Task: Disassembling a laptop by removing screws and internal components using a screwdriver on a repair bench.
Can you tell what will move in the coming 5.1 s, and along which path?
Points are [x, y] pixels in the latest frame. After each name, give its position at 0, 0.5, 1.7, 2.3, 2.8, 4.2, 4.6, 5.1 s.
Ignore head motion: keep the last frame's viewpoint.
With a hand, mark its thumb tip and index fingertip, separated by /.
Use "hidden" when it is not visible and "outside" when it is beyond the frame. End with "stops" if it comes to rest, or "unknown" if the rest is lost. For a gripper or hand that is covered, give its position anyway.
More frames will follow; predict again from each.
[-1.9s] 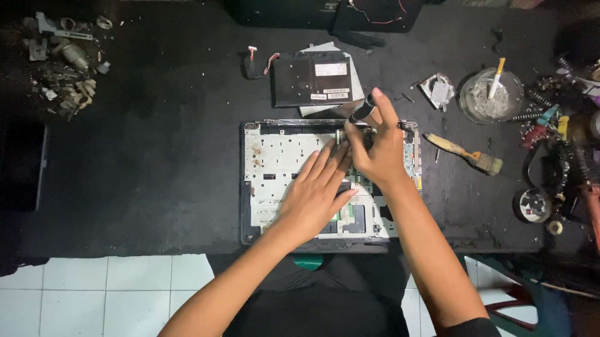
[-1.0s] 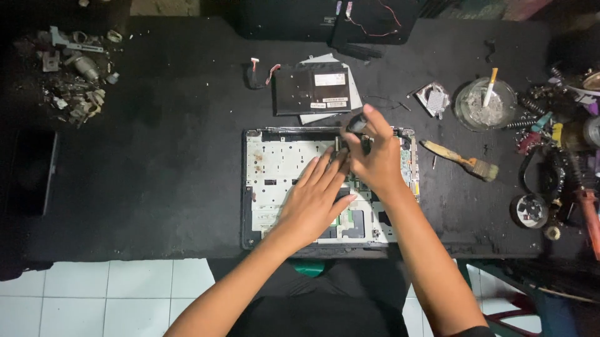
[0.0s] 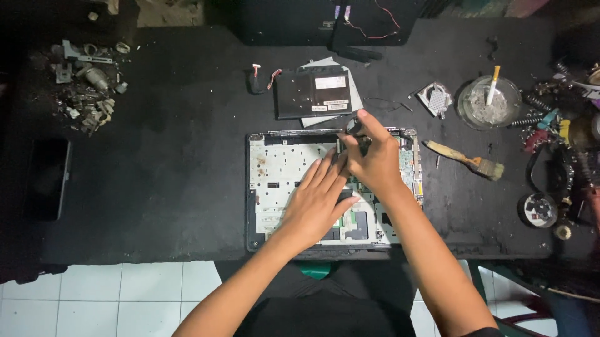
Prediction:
black and white screwdriver: [354, 126] [353, 126] [354, 126] [396, 120] outside [433, 309] [432, 209] [390, 187]
tiny screw: hidden hidden hidden hidden [334, 301] [354, 276] hidden hidden
left hand: [360, 200]/[351, 167] [350, 194]/[346, 175] [318, 88]/[315, 88] [316, 242]/[311, 244] [339, 309]/[318, 288] [356, 283]/[346, 263] [349, 230]/[350, 195] [348, 208]/[354, 175]
right hand: [345, 137]/[363, 112] [346, 136]/[360, 113] [349, 137]/[360, 110] [371, 119]/[415, 112] [418, 325]/[403, 297] [419, 317]/[396, 282] [404, 209]/[421, 214] [377, 191]/[407, 180]

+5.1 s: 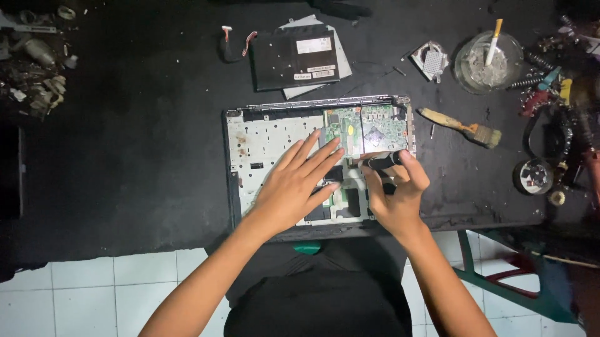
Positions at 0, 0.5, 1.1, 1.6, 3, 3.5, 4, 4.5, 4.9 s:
black and white screwdriver: [382, 162] [373, 166] [374, 167] [372, 166] [371, 165] [369, 164] [398, 189] [387, 193] [386, 191]
right hand: [369, 167]/[401, 155] [362, 170]/[386, 155] [357, 170]/[394, 157] [355, 172]/[386, 156] [356, 172]/[388, 155] [361, 174]/[381, 158] [379, 198]/[436, 171] [367, 202]/[411, 177] [375, 204]/[414, 180]

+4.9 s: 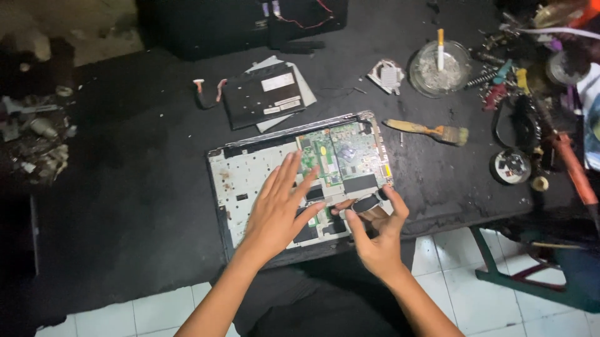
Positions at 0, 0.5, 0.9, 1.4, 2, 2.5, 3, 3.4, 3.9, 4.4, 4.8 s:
black and white screwdriver: [366, 203] [355, 212] [362, 212] [362, 215] [363, 217] [363, 219] [365, 215] [370, 216] [380, 207] [393, 210] [447, 167]
black smartphone: [19, 237] [19, 237] [14, 235] outside outside outside outside outside hidden hidden hidden
left hand: [326, 206]/[314, 163] [89, 216]/[85, 200] [31, 244]/outside [8, 234]/outside outside outside outside [19, 237]/outside unknown
right hand: [358, 216]/[389, 188] [352, 216]/[380, 193] [354, 217]/[385, 192] [353, 218]/[382, 194] [355, 218]/[385, 192] [356, 218]/[386, 193] [356, 217]/[386, 191] [351, 221]/[380, 199] [351, 219]/[378, 196] [357, 220]/[396, 194] [416, 186]/[439, 146]

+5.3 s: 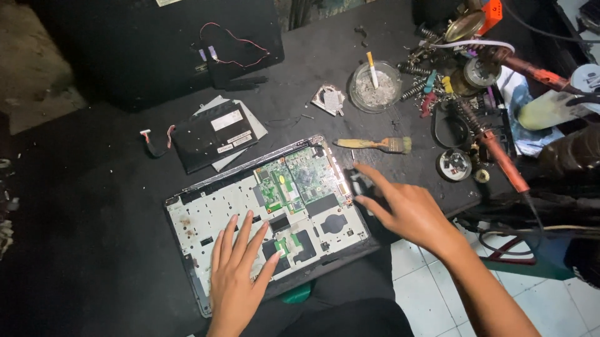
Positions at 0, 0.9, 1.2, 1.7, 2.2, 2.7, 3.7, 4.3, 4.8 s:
black and white screwdriver: [358, 187] [358, 187] [358, 187] [358, 187] [358, 187] [358, 187] [358, 187] [358, 187] [343, 232]
small silver heatsink plate: [331, 100] [330, 104] [313, 170] [305, 181] stops
left hand: [279, 257]/[268, 222] [273, 256]/[269, 228] [273, 255]/[269, 228] [271, 255]/[269, 230] [273, 255]/[269, 229] [272, 255]/[269, 229] [271, 255]/[269, 230] [267, 258]/[268, 228] [191, 154]/[195, 150]
right hand: [362, 201]/[357, 162] [330, 116]/[337, 99] [314, 158]/[314, 157] [297, 169]/[300, 164] [304, 178]/[300, 167] [304, 179]/[301, 169] [305, 175]/[300, 166] [354, 192]/[362, 167] [356, 211]/[354, 184]

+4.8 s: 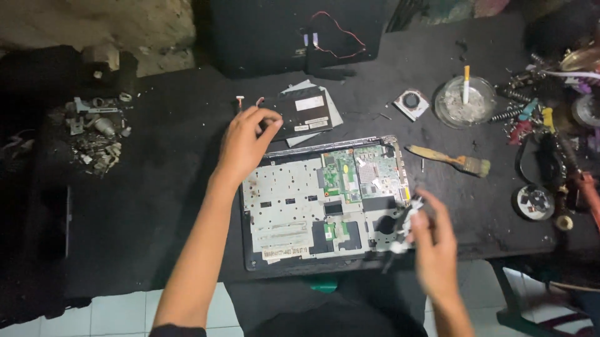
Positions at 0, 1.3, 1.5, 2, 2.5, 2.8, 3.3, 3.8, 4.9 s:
black and white screwdriver: [406, 225] [409, 233] [439, 228] [510, 295] [489, 284] [481, 288] [519, 274] [458, 196] [394, 184]
left hand: [278, 122]/[280, 121] [271, 101]/[267, 103] [295, 129]/[296, 136] [363, 230]/[372, 232] [365, 231]/[372, 235] [369, 231]/[377, 235] [367, 222]/[377, 217] [371, 204]/[378, 173] [369, 203]/[374, 173]
right hand: [415, 216]/[419, 190] [399, 219]/[404, 193] [399, 224]/[439, 192] [429, 260]/[510, 284] [419, 256]/[497, 285] [409, 262]/[494, 302] [437, 236]/[524, 269] [415, 189]/[467, 178] [389, 189]/[416, 168]

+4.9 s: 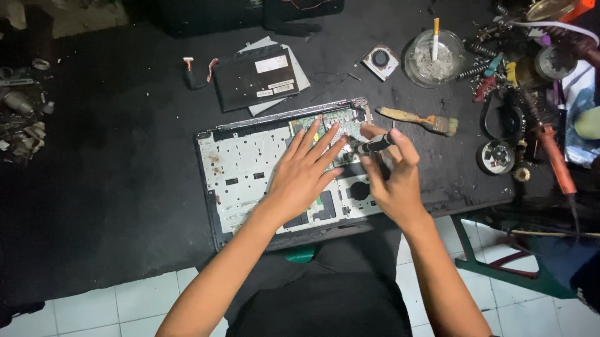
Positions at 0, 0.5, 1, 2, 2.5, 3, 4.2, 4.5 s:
right hand: [361, 155]/[389, 130] [362, 155]/[383, 128] [357, 155]/[384, 126] [368, 153]/[387, 127] [361, 161]/[383, 136] [360, 158]/[388, 138] [353, 155]/[378, 130] [349, 155]/[377, 131]

